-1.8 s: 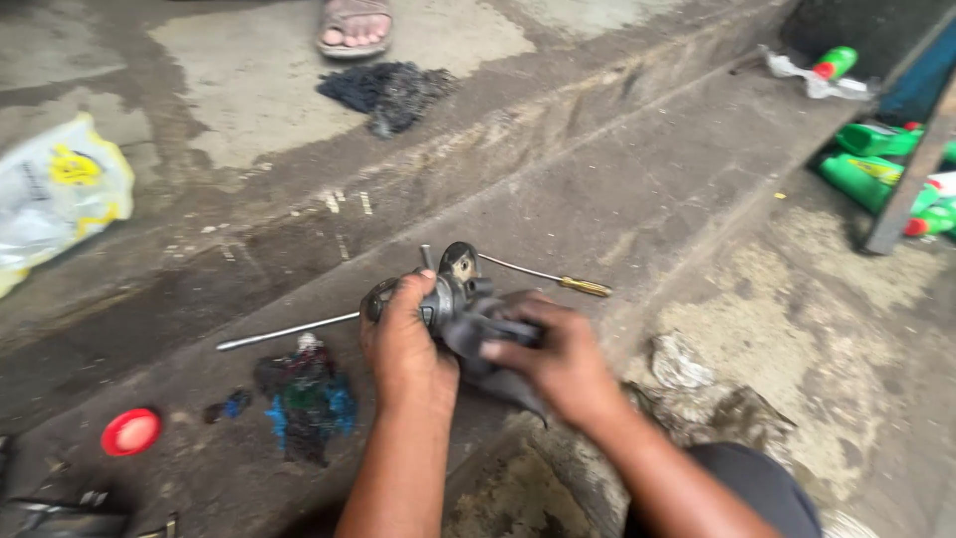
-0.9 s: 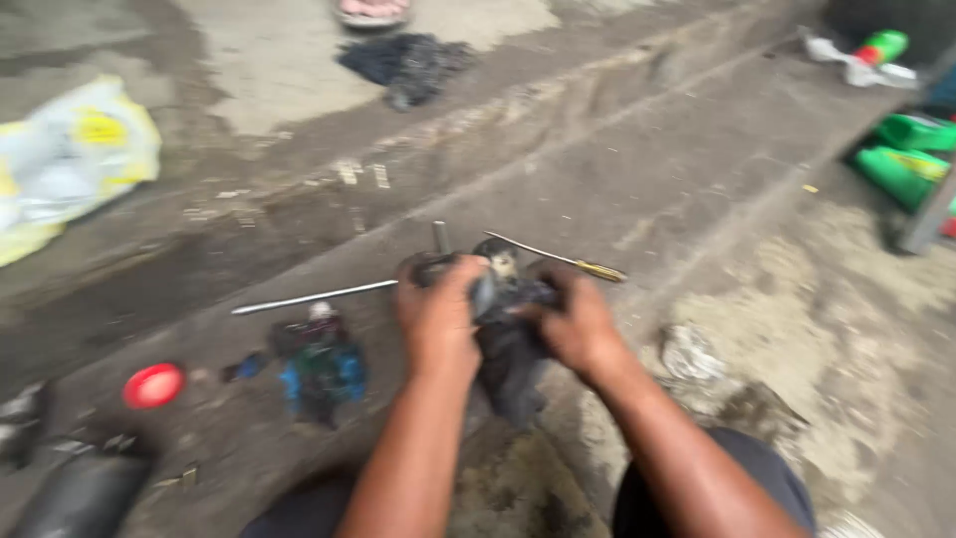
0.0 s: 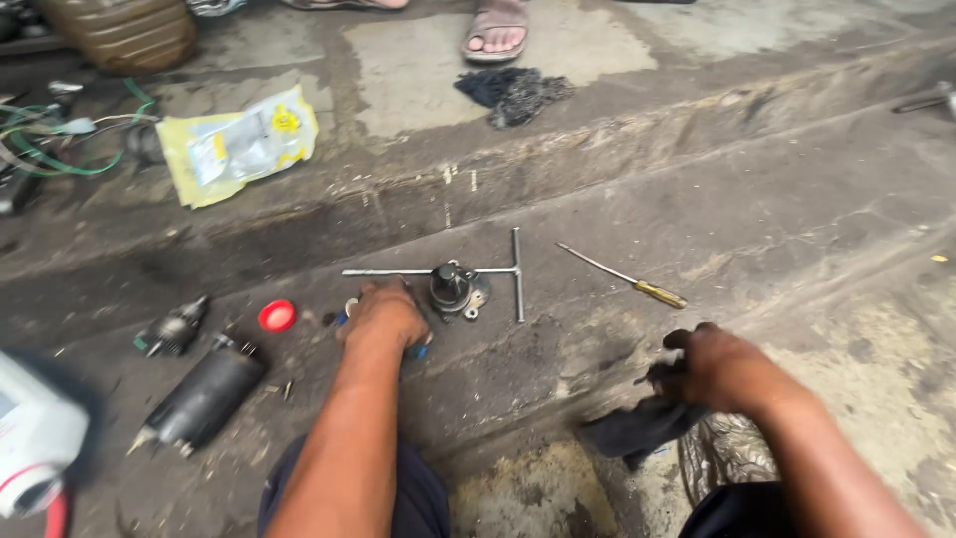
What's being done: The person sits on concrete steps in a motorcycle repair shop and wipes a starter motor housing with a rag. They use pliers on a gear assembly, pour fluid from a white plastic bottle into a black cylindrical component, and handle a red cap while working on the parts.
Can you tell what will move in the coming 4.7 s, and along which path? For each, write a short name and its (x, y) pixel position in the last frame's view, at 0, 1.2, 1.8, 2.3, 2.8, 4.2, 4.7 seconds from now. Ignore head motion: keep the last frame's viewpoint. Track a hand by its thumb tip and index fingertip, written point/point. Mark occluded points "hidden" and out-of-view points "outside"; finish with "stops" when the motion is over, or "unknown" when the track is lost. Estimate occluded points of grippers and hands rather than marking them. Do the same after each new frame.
dark gray cloth rag: (642, 423) hidden (577, 456) (577, 456) hidden hidden hidden
blue and maroon thread rag: (415, 342) (469, 328) (544, 339) (378, 415) (360, 427) hidden hidden
black cylindrical starter motor: (205, 396) (205, 396) (205, 396) (213, 391) (54, 401) outside outside
metal starter gear assembly: (175, 327) (175, 327) (175, 327) (175, 327) hidden hidden (197, 330)
left hand: (424, 329)/(393, 279) (442, 259)/(430, 275) (298, 414)/(253, 391) (214, 425)/(148, 386) outside outside outside
right hand: (644, 372)/(658, 344) (551, 375)/(502, 373) (547, 314)/(542, 300) (412, 383)/(397, 370) (384, 409)/(364, 397) (96, 396)/(90, 363) (114, 368)/(121, 330)

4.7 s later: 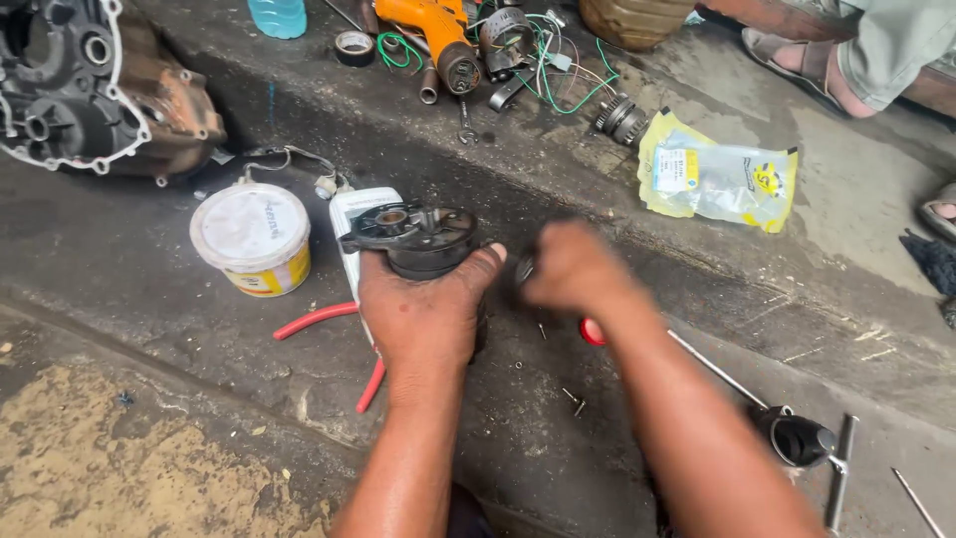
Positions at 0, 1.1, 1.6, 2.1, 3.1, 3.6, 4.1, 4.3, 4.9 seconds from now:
black cylindrical starter motor: (423, 257) (461, 364) (488, 359) stops
metal starter gear assembly: (526, 271) (693, 371) (759, 426) (763, 446) (745, 420) (700, 403) (723, 442) (722, 441) (721, 433)
left hand: (494, 247)/(431, 218) (581, 343)/(527, 288) (797, 459)/(759, 367) (771, 486)/(790, 394) (726, 423)/(721, 359) (787, 485)/(736, 391) (728, 482)/(761, 424) (721, 477)/(755, 417) (718, 469)/(754, 412)
right hand: (529, 287)/(545, 258) (737, 417)/(708, 356) (784, 482)/(772, 405) (775, 510)/(768, 428) (780, 484)/(776, 408) (772, 481)/(773, 408) (778, 501)/(820, 403) (779, 502)/(811, 405) (776, 487)/(815, 403)

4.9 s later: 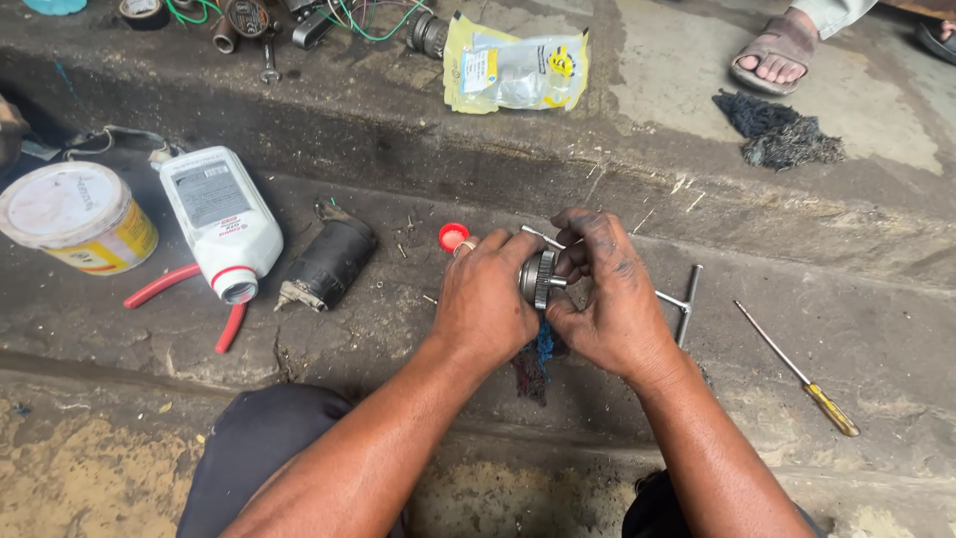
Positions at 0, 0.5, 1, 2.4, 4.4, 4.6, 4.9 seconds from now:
metal starter gear assembly: (539, 278) (539, 275) (538, 274) (531, 268) hidden hidden (514, 262)
red-handled pliers: (191, 296) (191, 296) (191, 296) (191, 296) (225, 273) (215, 186) (615, 165)
right hand: (559, 299)/(563, 214) (559, 291)/(557, 222) (558, 290)/(560, 221) (544, 293)/(562, 220) (234, 224)/(238, 238) (308, 203)/(303, 175) (599, 256)/(591, 251)

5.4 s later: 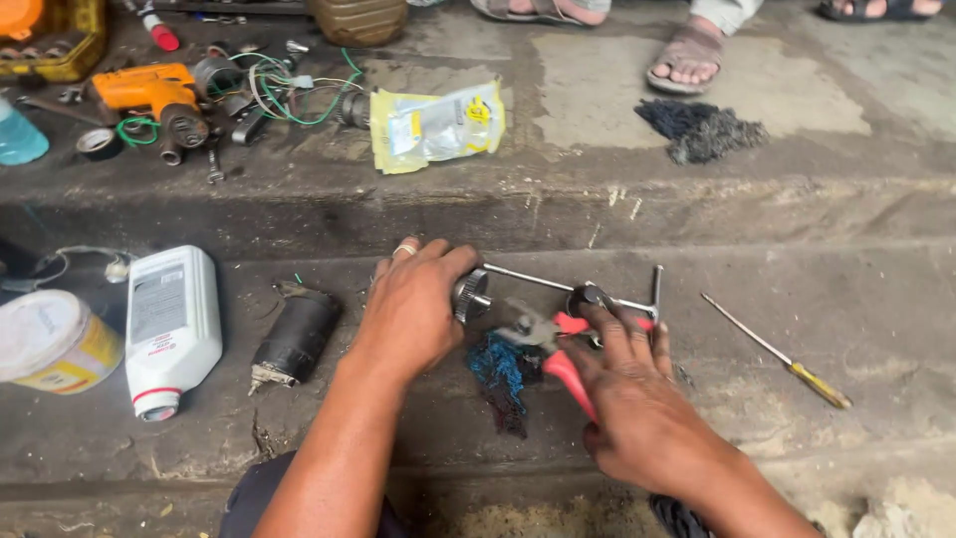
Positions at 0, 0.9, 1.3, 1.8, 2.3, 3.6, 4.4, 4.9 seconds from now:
metal starter gear assembly: (468, 294) (502, 302) (512, 307) (513, 307) (510, 311) (504, 288) (338, 317) (342, 323)
red-handled pliers: (560, 344) (556, 340) (561, 340) (566, 344) (568, 344) (602, 330) (492, 382) (453, 390)
left hand: (446, 323)/(473, 265) (445, 334)/(480, 279) (445, 340)/(483, 282) (446, 336)/(478, 287) (446, 346)/(484, 290) (430, 321)/(463, 272) (375, 327)/(363, 318) (438, 321)/(439, 335)
right hand: (594, 431)/(556, 328) (573, 445)/(544, 344) (580, 434)/(547, 346) (582, 426)/(555, 355) (580, 443)/(546, 354) (574, 429)/(543, 353) (543, 457)/(514, 395) (484, 454)/(480, 389)

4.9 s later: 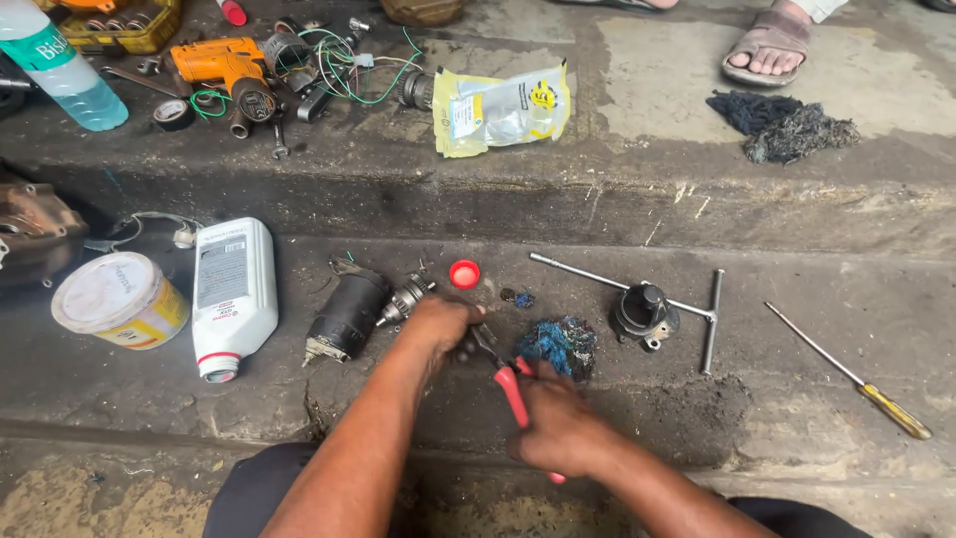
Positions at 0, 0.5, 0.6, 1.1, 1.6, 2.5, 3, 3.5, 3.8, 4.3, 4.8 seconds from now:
blue and maroon thread rag: (557, 347) (527, 361) (535, 367) (546, 349) (568, 308) (574, 330) (557, 359) (550, 344) (513, 349) stops
black cylindrical starter motor: (347, 314) (347, 314) (347, 314) (347, 314) (347, 314) (347, 314) (347, 314) (347, 314) (351, 308) (357, 298) (352, 217)
red-handled pliers: (511, 381) (474, 373) stops
small silver washer: hidden (473, 312) (473, 312) hidden hidden (564, 311) (576, 307) (573, 322) hidden hidden hidden
red bottle cap: (465, 273) (465, 273) (465, 273) (465, 273) (465, 273) (465, 273) (465, 273) (465, 273) (465, 273) (465, 273) (505, 259)
left hand: (485, 310)/(485, 325) (449, 250)/(465, 267) (452, 252)/(471, 275) (543, 254)/(514, 261) (569, 307)/(561, 294) (565, 311)/(561, 316) (555, 293)/(543, 306) (558, 366)/(546, 323) (413, 253)/(370, 238) (386, 317)/(348, 287) (385, 261)/(353, 228)
right hand: (521, 449)/(522, 383) (524, 371)/(528, 337) (549, 351)/(541, 320) (524, 356)/(530, 325) (575, 292)/(566, 285) (578, 275)/(569, 308) (585, 310)/(576, 293) (572, 303)/(570, 309) (573, 298)/(568, 300) (487, 287)/(470, 255) (514, 288)/(503, 234)

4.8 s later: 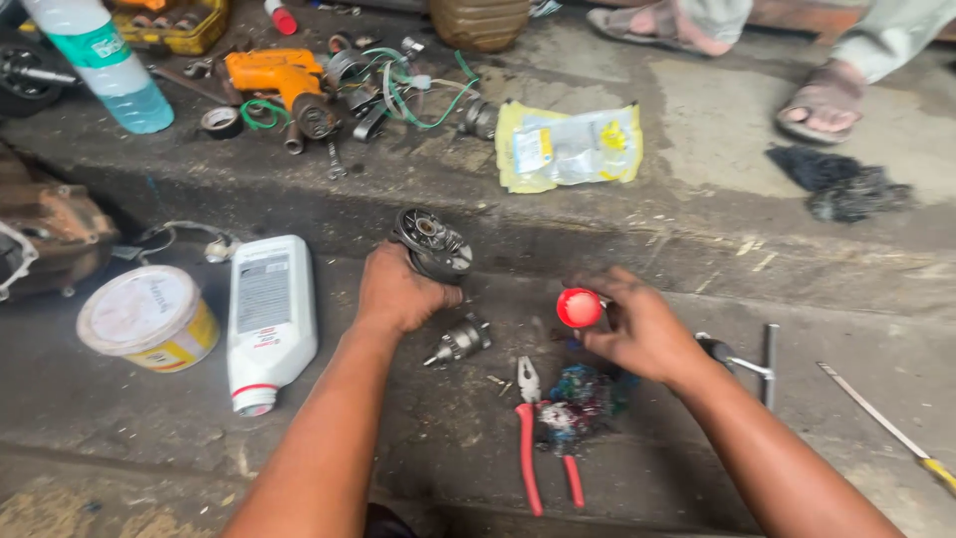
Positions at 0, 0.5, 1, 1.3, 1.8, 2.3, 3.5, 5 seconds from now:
black cylindrical starter motor: (427, 251) (704, 397) (784, 437) (787, 432) (792, 419) (788, 412) (788, 409) (779, 413)
red bottle cap: (580, 308) (839, 374) (861, 409) (848, 401) (832, 384) (832, 377) (871, 352) (800, 390)
left hand: (456, 299)/(420, 259) (753, 458)/(737, 387) (805, 492)/(787, 409) (811, 485)/(794, 423) (817, 467)/(799, 404) (815, 469)/(792, 400) (819, 460)/(798, 401) (815, 463)/(798, 408)
right hand: (587, 338)/(579, 281) (848, 426)/(833, 338) (884, 461)/(852, 368) (879, 456)/(836, 359) (859, 431)/(809, 344) (855, 424)/(818, 345) (890, 398)/(838, 317) (821, 433)/(815, 360)

